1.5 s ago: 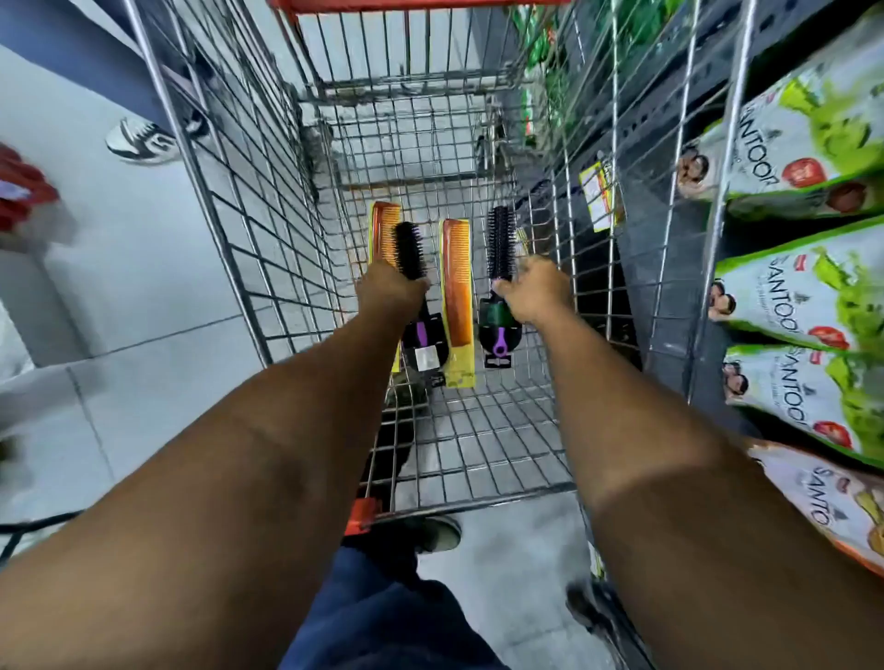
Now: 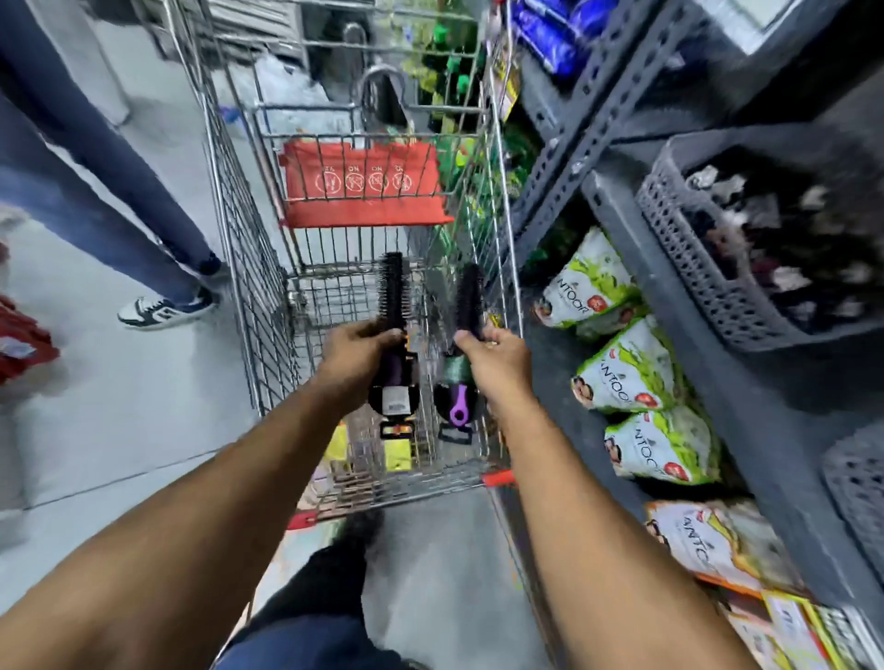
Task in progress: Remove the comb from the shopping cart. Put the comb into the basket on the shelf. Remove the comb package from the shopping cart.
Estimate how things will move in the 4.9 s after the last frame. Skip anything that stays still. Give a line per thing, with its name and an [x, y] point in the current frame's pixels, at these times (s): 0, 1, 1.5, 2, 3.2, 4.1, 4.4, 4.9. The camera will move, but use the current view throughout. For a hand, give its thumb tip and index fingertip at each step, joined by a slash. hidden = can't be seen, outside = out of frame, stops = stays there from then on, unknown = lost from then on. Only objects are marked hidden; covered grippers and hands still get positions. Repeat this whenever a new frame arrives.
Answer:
black hairbrush with white label: [394, 345] outside outside outside outside stops
black hairbrush with green band: [461, 352] outside outside outside outside stops
orange comb in yellow package: [338, 435] [338, 435] [338, 435] [338, 435] [338, 435] [338, 435] [342, 346] [344, 356]
orange comb in yellow package: [398, 445] [398, 445] [398, 445] [398, 445] [398, 445] [398, 445] [398, 445] [399, 410]
left hand: [404, 338]/[406, 338] outside outside outside outside [338, 318]/[328, 317] [354, 377]/[341, 375] [348, 393]/[327, 387]
right hand: [461, 334]/[470, 338] outside outside outside outside [418, 340]/[436, 329] [413, 389]/[429, 382] [384, 405]/[417, 394]

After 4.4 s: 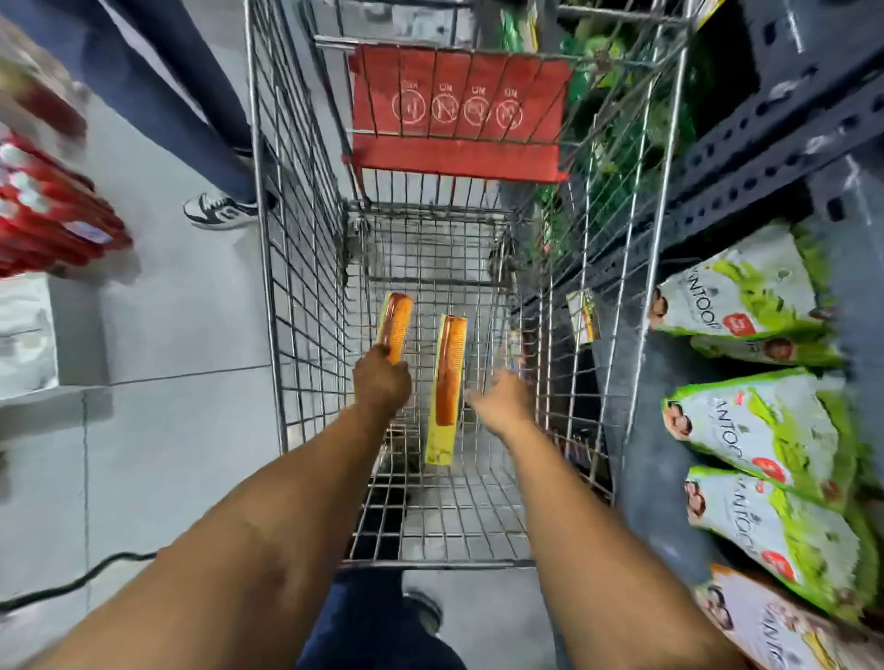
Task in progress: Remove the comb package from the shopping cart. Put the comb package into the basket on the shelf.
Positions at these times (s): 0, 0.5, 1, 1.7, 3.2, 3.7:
orange comb in yellow package: [389, 352] [390, 351] [405, 358] [626, 611] outside outside
orange comb in yellow package: [447, 387] [446, 380] [470, 380] [778, 608] outside outside
left hand: [402, 362]/[389, 354] [394, 369]/[373, 356] [405, 342]/[406, 356] [592, 487]/[611, 539] outside outside
right hand: [467, 392]/[487, 383] [431, 392]/[470, 384] [469, 376]/[477, 379] [769, 582]/[755, 587] outside outside

